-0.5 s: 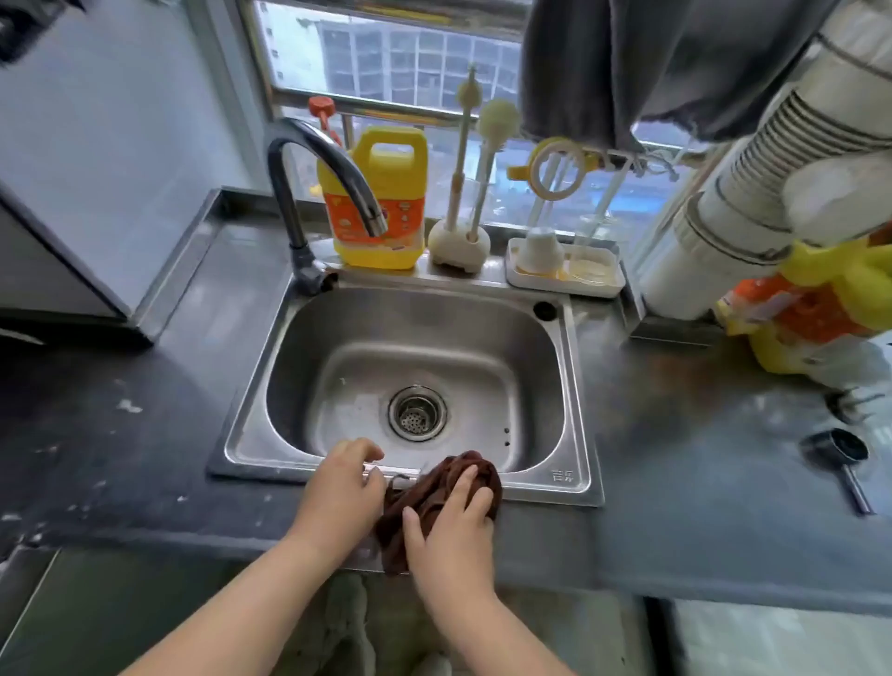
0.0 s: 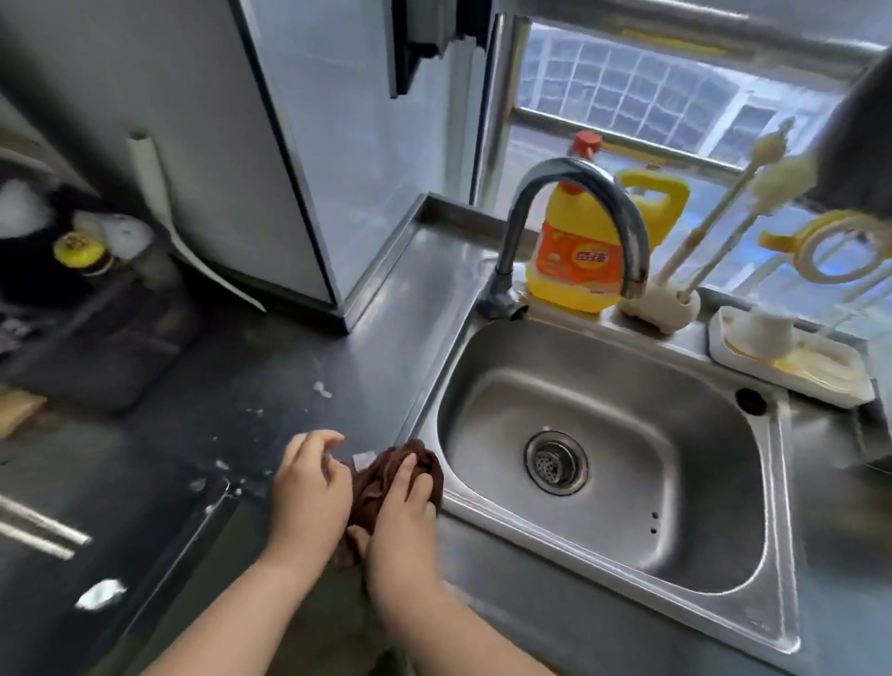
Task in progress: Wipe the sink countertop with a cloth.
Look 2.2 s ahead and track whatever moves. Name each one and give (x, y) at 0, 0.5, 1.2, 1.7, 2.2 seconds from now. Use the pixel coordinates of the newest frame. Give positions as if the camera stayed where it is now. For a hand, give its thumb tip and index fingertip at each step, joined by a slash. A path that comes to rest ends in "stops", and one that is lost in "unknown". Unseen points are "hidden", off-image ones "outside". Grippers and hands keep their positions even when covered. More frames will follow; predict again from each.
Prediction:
dark brown cloth: (390, 491) (332, 410) (287, 387) (206, 442) (348, 417)
left hand: (323, 468)/(339, 442) (258, 379)/(272, 364) (175, 455)/(191, 444) (116, 533)/(131, 511) (222, 483)/(231, 462)
right hand: (356, 518)/(417, 447) (347, 437)/(324, 371) (272, 402)/(258, 344) (203, 451)/(157, 458) (330, 429)/(331, 417)

